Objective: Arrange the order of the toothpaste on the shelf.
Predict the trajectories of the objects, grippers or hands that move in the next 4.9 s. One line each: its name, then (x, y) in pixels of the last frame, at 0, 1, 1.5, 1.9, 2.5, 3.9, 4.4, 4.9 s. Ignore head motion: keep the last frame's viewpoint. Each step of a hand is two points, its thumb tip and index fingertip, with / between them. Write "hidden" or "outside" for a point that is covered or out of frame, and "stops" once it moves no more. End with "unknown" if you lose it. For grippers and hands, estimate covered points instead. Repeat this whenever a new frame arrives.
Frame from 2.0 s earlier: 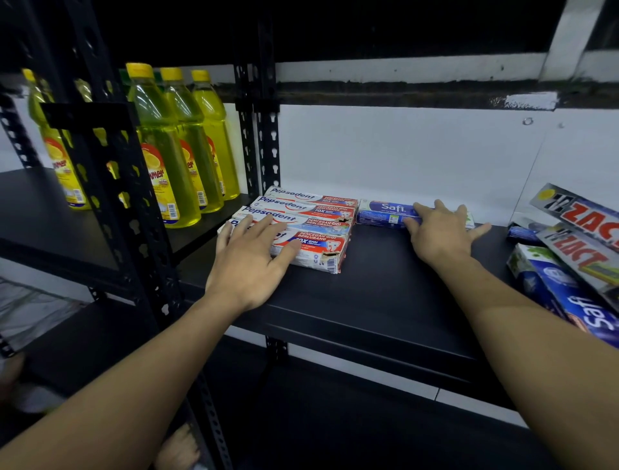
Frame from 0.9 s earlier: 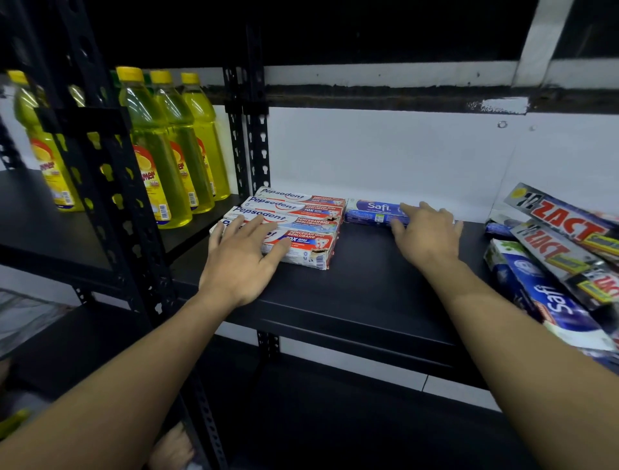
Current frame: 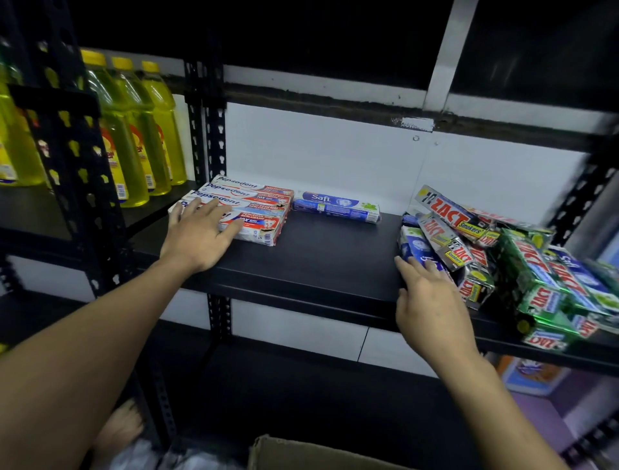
blue Safi toothpaste box: (422, 255) (378, 256) (354, 247) (354, 246) (352, 251) (352, 250) (354, 250) (351, 238)
left hand: (240, 219)/(228, 207) (238, 218)/(228, 207) (239, 218)/(229, 206) (239, 217)/(230, 205) (301, 257)/(295, 244) (312, 261)/(305, 252) (306, 261)/(303, 249) (260, 218)/(246, 199)
right hand: (408, 294)/(403, 259) (387, 276)/(374, 245) (357, 249)/(354, 225) (349, 250)/(342, 225) (343, 259)/(340, 230) (341, 259)/(338, 234) (340, 257)/(339, 233) (327, 238)/(334, 221)

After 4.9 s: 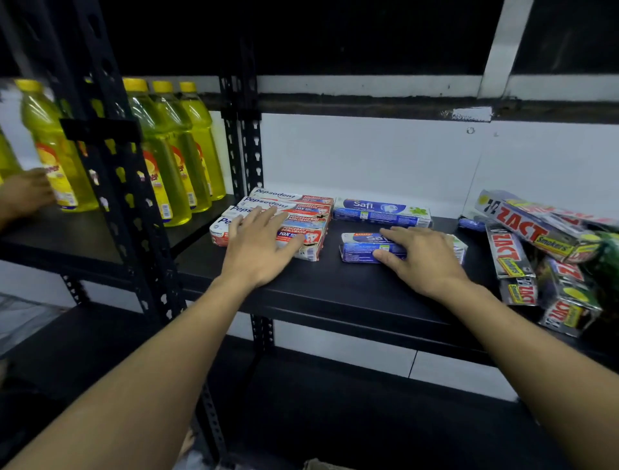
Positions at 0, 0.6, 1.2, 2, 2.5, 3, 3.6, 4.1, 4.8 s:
blue Safi toothpaste box: (401, 248) (384, 227) stops
left hand: (301, 232)/(285, 212) (303, 231)/(286, 216) (304, 232)/(286, 217) (303, 231)/(286, 217) (303, 232)/(286, 217) (327, 233)/(316, 220) (557, 296)/(527, 247) (556, 294)/(524, 248) (557, 295)/(521, 250)
right hand: (376, 250)/(382, 231) (365, 231)/(370, 210) (393, 232)/(415, 218) (392, 231)/(414, 214) (393, 234)/(416, 213) (432, 232)/(436, 207) outside outside outside

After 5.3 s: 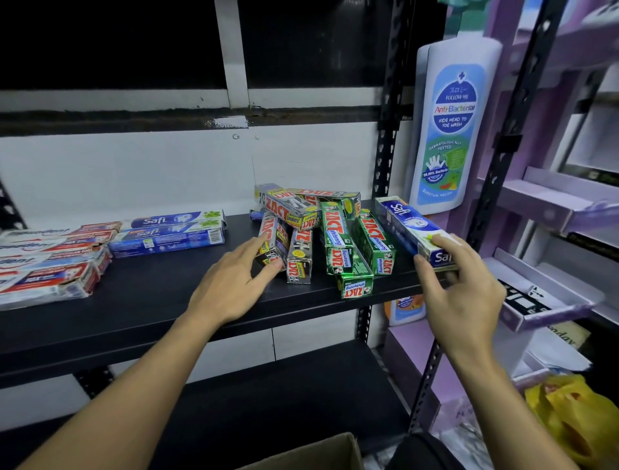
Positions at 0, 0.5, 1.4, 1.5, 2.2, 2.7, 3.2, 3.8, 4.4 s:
blue Safi toothpaste box: (413, 230) (308, 224) (168, 271) (170, 273) (171, 264) (172, 253) stops
left hand: (280, 258)/(268, 231) (228, 248)/(215, 227) (65, 285)/(17, 264) (64, 284)/(17, 267) stops
right hand: (423, 257)/(434, 241) (333, 258)/(339, 234) (208, 283)/(197, 259) (212, 283)/(198, 258) (192, 266)/(198, 247) (188, 256)/(196, 239) (195, 254)/(227, 224) (195, 250)/(218, 243) (197, 250)/(219, 243)

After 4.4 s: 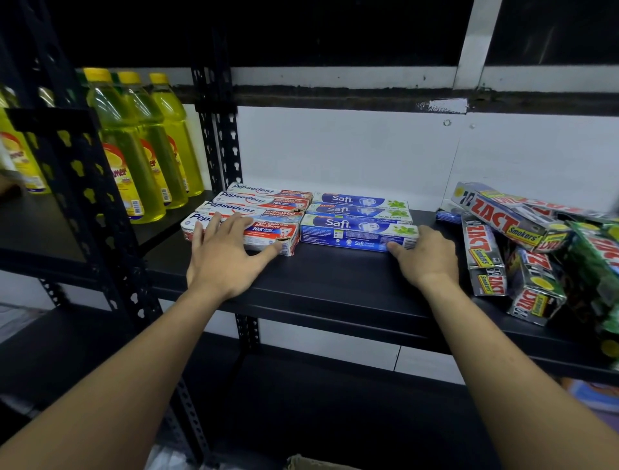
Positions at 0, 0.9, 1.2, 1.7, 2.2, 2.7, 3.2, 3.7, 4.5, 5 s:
silver Zact Smokers toothpaste box: (508, 217) (508, 217) (508, 217) (516, 214) (502, 215) (548, 192) outside outside outside outside
silver Zact Smokers toothpaste box: (568, 213) (568, 213) (568, 213) (568, 213) (568, 213) (568, 213) (568, 213) (568, 213) outside outside
left hand: (279, 241)/(249, 217) (277, 239)/(249, 216) (286, 243)/(267, 215) (531, 258)/(493, 222) (523, 263)/(510, 233) (522, 255)/(498, 231) (511, 254)/(495, 237) stops
right hand: (388, 239)/(409, 237) (392, 240)/(416, 220) (407, 253)/(414, 226) (566, 233)/(573, 205) (508, 228)/(530, 206) (590, 186)/(589, 189) outside outside outside outside

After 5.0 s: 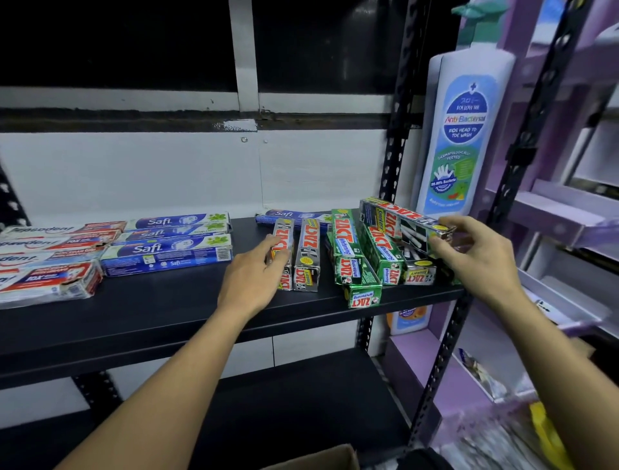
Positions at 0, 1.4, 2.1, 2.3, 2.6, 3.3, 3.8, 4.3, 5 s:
blue Safi toothpaste box: (302, 217) (302, 217) (299, 216) (300, 216) (298, 199) (225, 222) (167, 280) (161, 272) (167, 271)
silver Zact Smokers toothpaste box: (404, 226) (344, 218) stops
left hand: (284, 245)/(280, 233) (260, 280)/(258, 271) (259, 278)/(259, 270) (258, 278)/(259, 269) (259, 273)/(258, 268) (188, 277)/(190, 271) (74, 265)/(52, 253) (98, 282)/(82, 261) (101, 287)/(84, 257)
right hand: (433, 241)/(438, 223) (288, 204)/(295, 198) (299, 219)/(301, 211) (303, 220)/(305, 210) (298, 197)/(303, 186) (235, 223)/(238, 200) (178, 284)/(179, 261) (175, 274)/(177, 257) (213, 273)/(230, 235)

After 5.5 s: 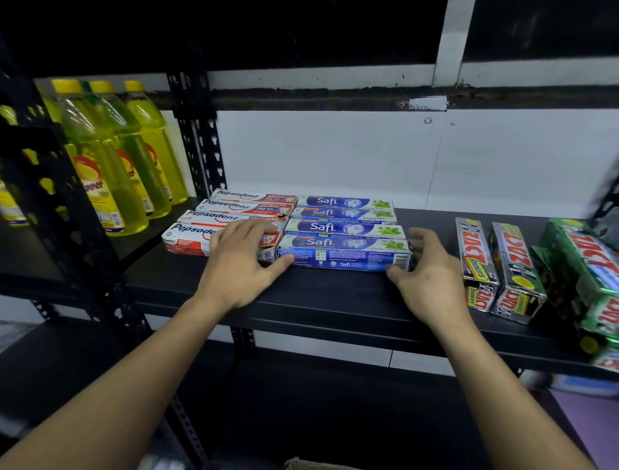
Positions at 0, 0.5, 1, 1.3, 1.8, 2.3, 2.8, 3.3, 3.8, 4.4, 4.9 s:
green Zact toothpaste box: (588, 270) (588, 270) (588, 270) (588, 270) (588, 270) (588, 270) (588, 270) (609, 271) outside outside (604, 261)
left hand: (292, 254)/(276, 228) (292, 255)/(275, 228) (292, 259)/(276, 229) (291, 254)/(274, 227) (291, 255)/(273, 227) (293, 258)/(276, 231) (398, 274)/(386, 240) (543, 279)/(528, 254) (555, 297)/(530, 252) (552, 296)/(527, 253) (551, 294)/(525, 251)
right hand: (389, 266)/(409, 230) (389, 266)/(404, 232) (385, 265)/(399, 230) (384, 264)/(399, 231) (383, 263)/(400, 227) (384, 264)/(396, 233) (580, 285)/(579, 258) (581, 299)/(599, 250) outside (597, 264)/(614, 227) (552, 231)/(568, 215)

